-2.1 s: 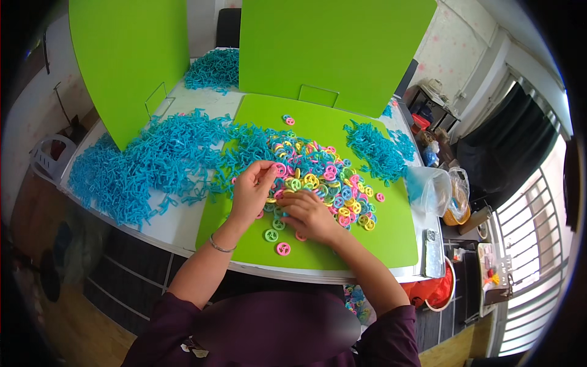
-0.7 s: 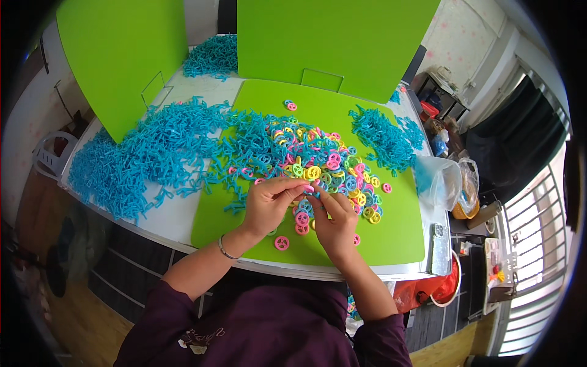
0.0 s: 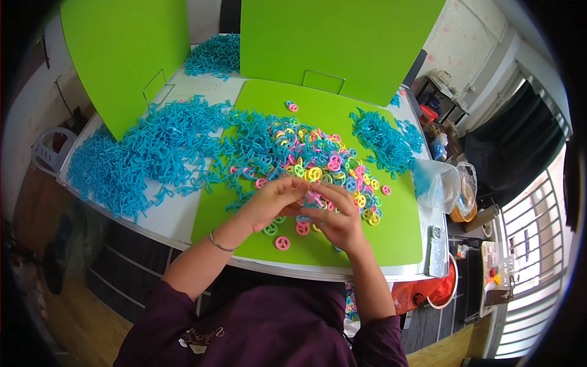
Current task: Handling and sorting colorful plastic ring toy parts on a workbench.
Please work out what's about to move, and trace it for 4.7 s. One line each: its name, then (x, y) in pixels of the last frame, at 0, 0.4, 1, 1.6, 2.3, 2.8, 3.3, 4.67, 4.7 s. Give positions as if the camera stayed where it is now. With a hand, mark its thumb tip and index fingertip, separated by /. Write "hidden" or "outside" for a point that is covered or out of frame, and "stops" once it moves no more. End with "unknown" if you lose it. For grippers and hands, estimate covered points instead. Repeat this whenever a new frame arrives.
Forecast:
pink plastic wheel ring: (312, 197) (345, 213) hidden hidden hidden hidden hidden hidden hidden
teal plastic connector: (311, 202) (349, 184) (321, 196) (314, 198) (314, 193) hidden hidden hidden hidden
pink plastic wheel ring: (283, 243) (283, 243) (283, 243) (283, 243) (283, 243) (283, 243) (283, 243) (262, 150) (264, 151)
left hand: (305, 193)/(307, 188) (307, 206)/(305, 204) (303, 192)/(301, 195) (299, 193)/(297, 199) (303, 188)/(299, 196) (288, 232)/(291, 218) (314, 234)/(312, 227) (256, 146)/(261, 145) (259, 148)/(263, 146)
right hand: (318, 209)/(310, 200) (352, 187)/(342, 185) (317, 198)/(309, 194) (311, 201)/(305, 196) (317, 195)/(309, 189) (376, 289)/(373, 278) (316, 250)/(321, 227) (307, 158)/(309, 149) (309, 161)/(310, 151)

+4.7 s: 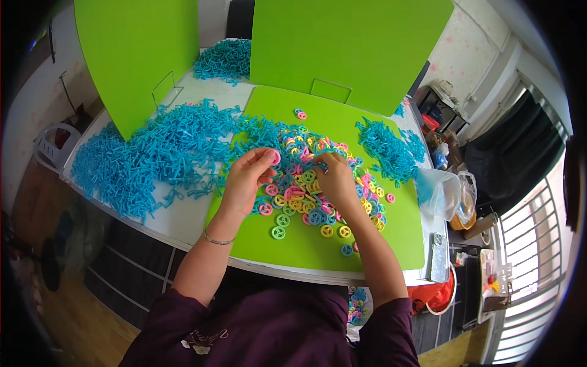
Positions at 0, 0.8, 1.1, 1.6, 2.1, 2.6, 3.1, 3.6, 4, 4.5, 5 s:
pink plastic wheel ring: (274, 157) (309, 191) (310, 193) (312, 190) (312, 193) (315, 193) (313, 198) (313, 197) (312, 200) (330, 197) (354, 219)
teal plastic connector: (321, 166) (314, 199) (321, 194) (320, 193) (319, 195) hidden hidden hidden (319, 205) (349, 197) (357, 187)
left hand: (269, 154)/(272, 152) (304, 187)/(310, 185) (307, 191)/(312, 189) (307, 189)/(311, 186) (306, 192)/(310, 189) (310, 194)/(313, 187) (308, 193)/(313, 191) (308, 195)/(310, 193) (306, 191)/(310, 189) (305, 193)/(307, 186) (302, 201)/(310, 192)
right hand: (315, 167)/(317, 158) (314, 204)/(320, 196) (323, 200)/(325, 190) (323, 199)/(323, 190) (321, 204)/(322, 196) (323, 203)/(323, 198) (321, 205)/(321, 200) (320, 207)/(316, 203) (319, 211)/(322, 193) (344, 202)/(341, 190) (352, 190)/(347, 183)

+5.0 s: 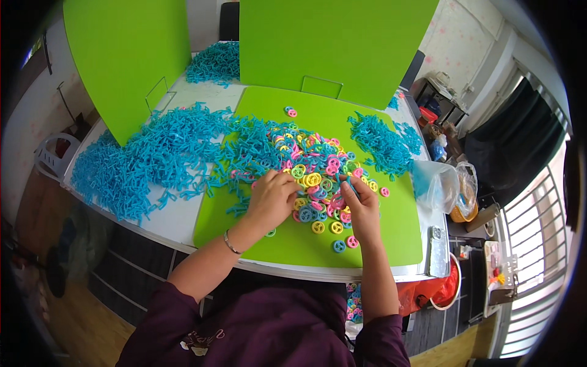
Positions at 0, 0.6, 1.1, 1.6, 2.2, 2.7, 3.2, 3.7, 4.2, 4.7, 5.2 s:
teal plastic connector: (348, 182) (331, 187) (318, 188) (316, 192) (315, 192) (378, 306) hidden hidden hidden hidden hidden
pink plastic wheel ring: hidden hidden hidden hidden hidden (276, 185) (293, 183) (293, 183) (300, 185) (294, 189) (297, 189)
teal plastic connector: hidden hidden hidden hidden hidden hidden hidden (316, 182) (310, 182) (305, 185) (299, 188)
left hand: (294, 199)/(302, 189) (307, 188)/(311, 181) (304, 187)/(308, 182) (301, 187)/(308, 183) (303, 186)/(310, 180) (273, 184)/(268, 168) (288, 189)/(294, 176) (292, 185)/(296, 176) (294, 179)/(299, 180) stops
right hand: (343, 185)/(338, 178) (327, 192)/(326, 183) (319, 195)/(319, 184) (316, 202)/(314, 189) (319, 199)/(320, 186) (389, 303)/(390, 281) (329, 203)/(327, 181) (320, 181)/(320, 178) (310, 188)/(308, 181) (304, 197)/(300, 188) (305, 195)/(304, 187)

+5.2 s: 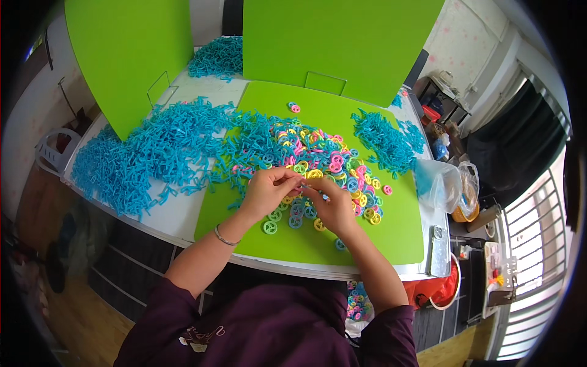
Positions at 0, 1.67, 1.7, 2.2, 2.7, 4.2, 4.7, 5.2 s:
pink plastic wheel ring: (301, 185) (310, 194) (312, 195) (324, 191) (320, 190) (313, 194) (404, 272) (385, 265)
teal plastic connector: (304, 184) (323, 181) (323, 180) (329, 171) (326, 173) (320, 179) (406, 250) (387, 244)
pink plastic wheel ring: hidden hidden hidden (258, 195) (308, 169) (312, 176) (398, 255) (379, 246)
left hand: (298, 178)/(301, 178) (299, 182)/(301, 189) (296, 181)/(298, 187) (263, 202)/(259, 191) (305, 167)/(309, 164) (302, 171)/(307, 166) (244, 204)/(239, 187) (272, 205)/(267, 191)
right hand: (309, 192)/(308, 183) (322, 188)/(320, 184) (323, 188)/(321, 183) (331, 178)/(326, 168) (324, 180)/(323, 168) (316, 186)/(315, 178) (403, 257)/(401, 241) (388, 249)/(383, 232)

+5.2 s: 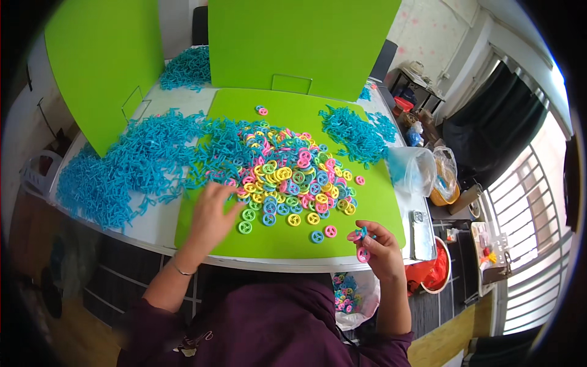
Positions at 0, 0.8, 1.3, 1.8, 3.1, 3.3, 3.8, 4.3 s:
pink plastic wheel ring: (363, 254) (293, 201) (292, 205) (329, 230) hidden hidden hidden hidden
teal plastic connector: (362, 233) (299, 188) (295, 192) hidden hidden hidden hidden hidden
pink plastic wheel ring: (355, 236) (288, 184) (288, 188) (318, 212) hidden hidden hidden hidden
green plastic wheel ring: (245, 228) (245, 228) (245, 228) (245, 228) (243, 246) (253, 229) (272, 224) (271, 222)
teal plastic connector: hidden hidden hidden hidden (297, 218) (283, 230) stops
left hand: (244, 207)/(238, 193) (279, 182)/(285, 176) (281, 188)/(287, 182) (255, 177)/(254, 159) (244, 248)/(242, 235) (254, 232)/(253, 225) (264, 223)/(269, 215) (264, 217)/(270, 213)
right hand: (364, 237)/(357, 222) (296, 195)/(298, 185) (294, 198)/(295, 184) (321, 215)/(320, 201) (292, 222)/(293, 211) (281, 235)/(281, 225) (277, 235)/(277, 219) (277, 234)/(278, 219)

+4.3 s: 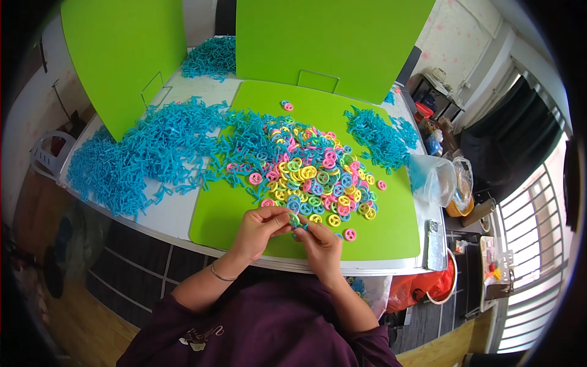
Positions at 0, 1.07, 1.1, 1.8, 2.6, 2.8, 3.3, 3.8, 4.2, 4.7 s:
green plastic wheel ring: (293, 220) (296, 223) (296, 224) (295, 234) (320, 250) (313, 252) (310, 249) (307, 247) (305, 245) (289, 248)
teal plastic connector: (300, 228) (300, 228) (300, 229) (291, 243) (318, 231) (311, 235) (309, 233) (306, 227) (310, 226) (300, 233)
green plastic wheel ring: hidden hidden hidden hidden (277, 221) (289, 232) (296, 233) (293, 232) stops
left hand: (286, 215)/(291, 211) (288, 221)/(292, 216) (288, 221)/(292, 216) (288, 222)/(292, 214) (280, 225)/(279, 215) (288, 226)/(287, 223) (293, 225)/(298, 220) (291, 225)/(295, 218) (290, 224)/(291, 216) (288, 225)/(286, 214)
right hand: (297, 233)/(299, 217) (300, 232)/(303, 216) (300, 232)/(303, 215) (306, 242)/(296, 237) (318, 229)/(315, 228) (310, 234)/(309, 234) (303, 234)/(303, 234) (301, 229)/(304, 232) (303, 226)/(301, 225) (299, 237)/(299, 230)

